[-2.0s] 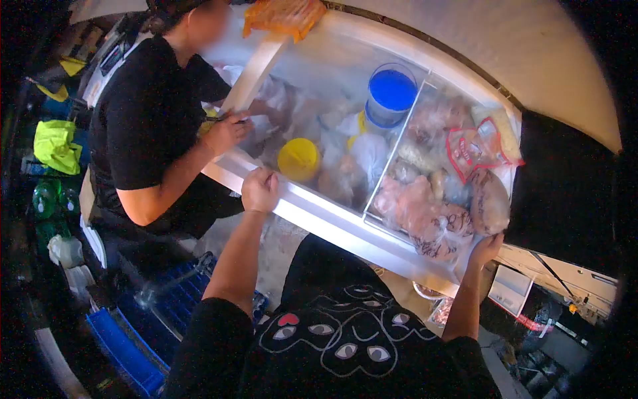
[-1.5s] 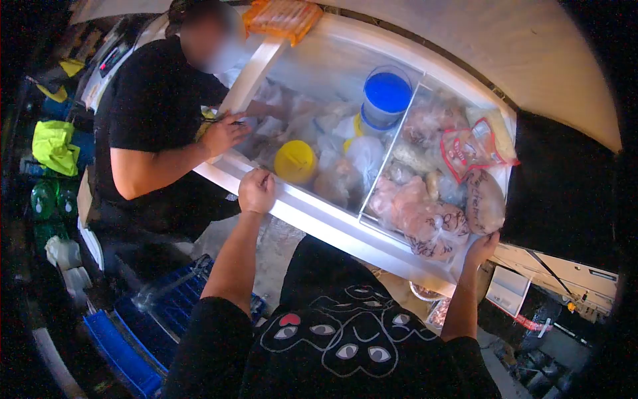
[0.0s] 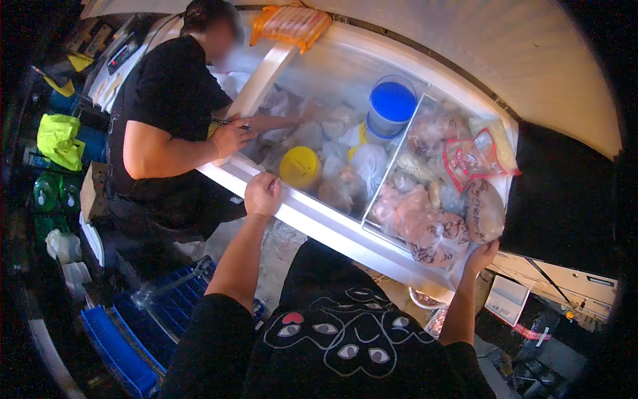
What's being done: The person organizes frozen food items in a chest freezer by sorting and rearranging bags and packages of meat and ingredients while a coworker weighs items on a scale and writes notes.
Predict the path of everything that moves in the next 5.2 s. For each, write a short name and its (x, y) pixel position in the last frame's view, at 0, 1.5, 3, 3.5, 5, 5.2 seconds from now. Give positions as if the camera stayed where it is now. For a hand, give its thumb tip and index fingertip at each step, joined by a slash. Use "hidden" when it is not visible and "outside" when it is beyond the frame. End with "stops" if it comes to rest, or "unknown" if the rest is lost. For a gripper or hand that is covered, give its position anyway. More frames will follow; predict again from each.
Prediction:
right hand: (488, 242)/(495, 235) (487, 243)/(495, 234) (487, 243)/(493, 236) (484, 243)/(492, 235) (435, 338)/(444, 335) (434, 330)/(442, 325)

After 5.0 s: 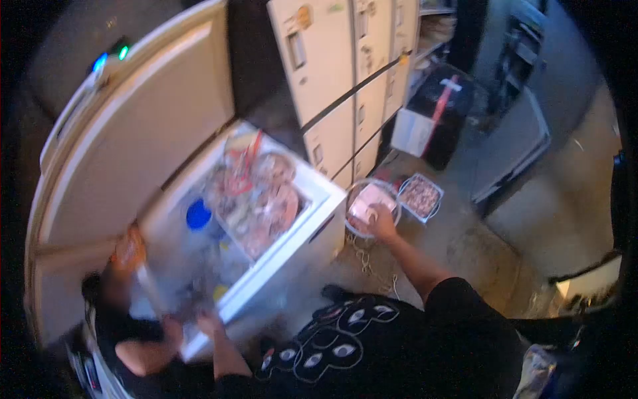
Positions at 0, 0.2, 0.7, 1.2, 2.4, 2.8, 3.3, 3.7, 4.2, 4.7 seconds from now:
right hand: (372, 217)/(370, 208) (355, 219)/(350, 211) (322, 174)/(317, 170) (314, 182)/(308, 177) (446, 211)/(457, 214) (437, 240)/(443, 243) (335, 170)/(336, 168) (309, 169)/(318, 171) (313, 170)/(314, 164) (313, 169)/(321, 164)

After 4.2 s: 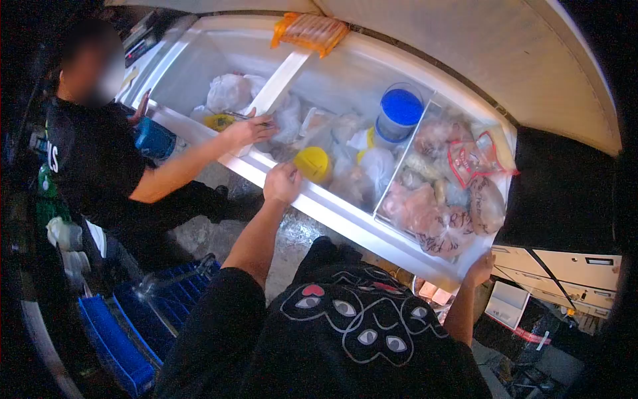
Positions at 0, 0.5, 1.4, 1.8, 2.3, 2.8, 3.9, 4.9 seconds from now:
right hand: (485, 253)/(490, 250) (486, 252)/(489, 254) (487, 265)/(494, 266) (486, 263)/(488, 267) (485, 258)/(485, 263) (484, 267)/(484, 270) (479, 246)/(490, 251) (478, 249)/(484, 257)

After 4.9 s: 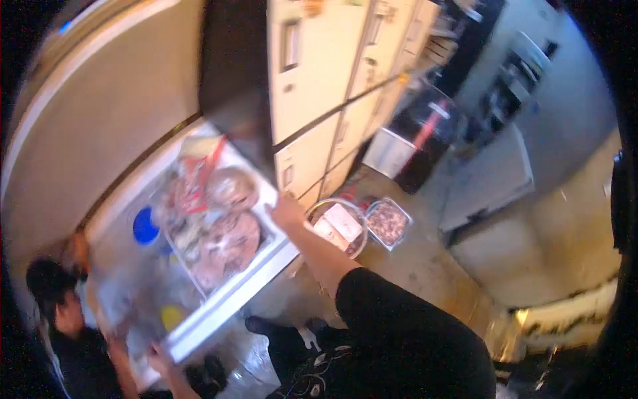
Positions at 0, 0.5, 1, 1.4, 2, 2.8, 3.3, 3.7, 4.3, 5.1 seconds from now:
left hand: (154, 340)/(155, 341) (155, 341)/(156, 346) (153, 345)/(153, 347) (153, 344)/(152, 345) (152, 346)/(154, 349) (189, 370)/(187, 373) (166, 365)/(163, 378) (168, 361)/(164, 375) stops
right hand: (267, 207)/(283, 199) (269, 207)/(282, 198) (266, 202)/(282, 185) stops

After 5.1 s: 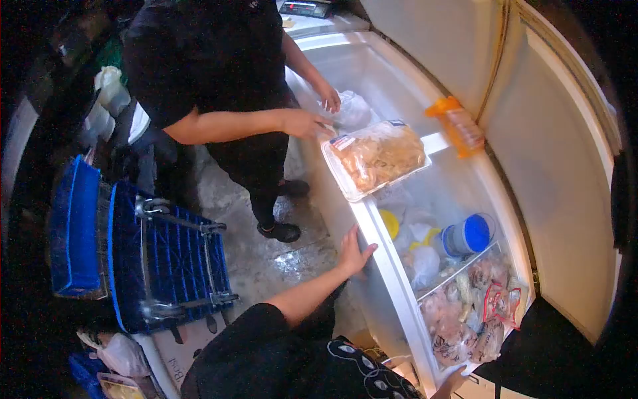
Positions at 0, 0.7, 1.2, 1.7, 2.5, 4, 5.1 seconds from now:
left hand: (374, 247)/(354, 225) (376, 244)/(359, 223) (331, 180)/(329, 178) (330, 155)/(327, 156) (339, 151)/(329, 153) (338, 154)/(328, 154) (260, 218)/(259, 212)

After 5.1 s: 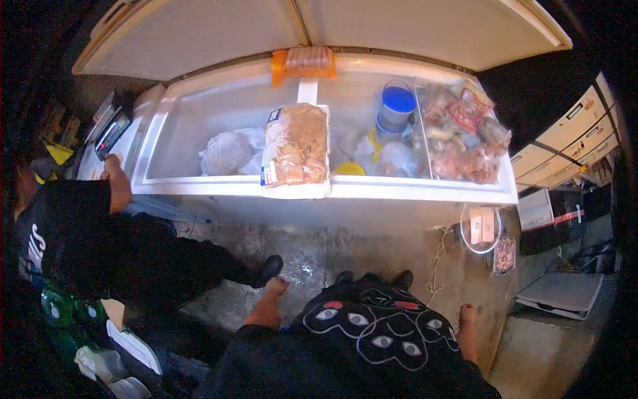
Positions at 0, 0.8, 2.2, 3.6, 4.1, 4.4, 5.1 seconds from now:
left hand: (290, 284)/(283, 282) (305, 269)/(300, 265) (320, 275)/(315, 281) (356, 246)/(354, 247) (371, 231)/(366, 228) (409, 185)/(407, 178) (408, 175)/(400, 173)
right hand: (464, 306)/(463, 306) (469, 301)/(470, 301) (473, 144)/(475, 140) (502, 185)/(502, 183) (505, 189)/(508, 185) (507, 187)/(511, 180) (508, 185)/(512, 179)

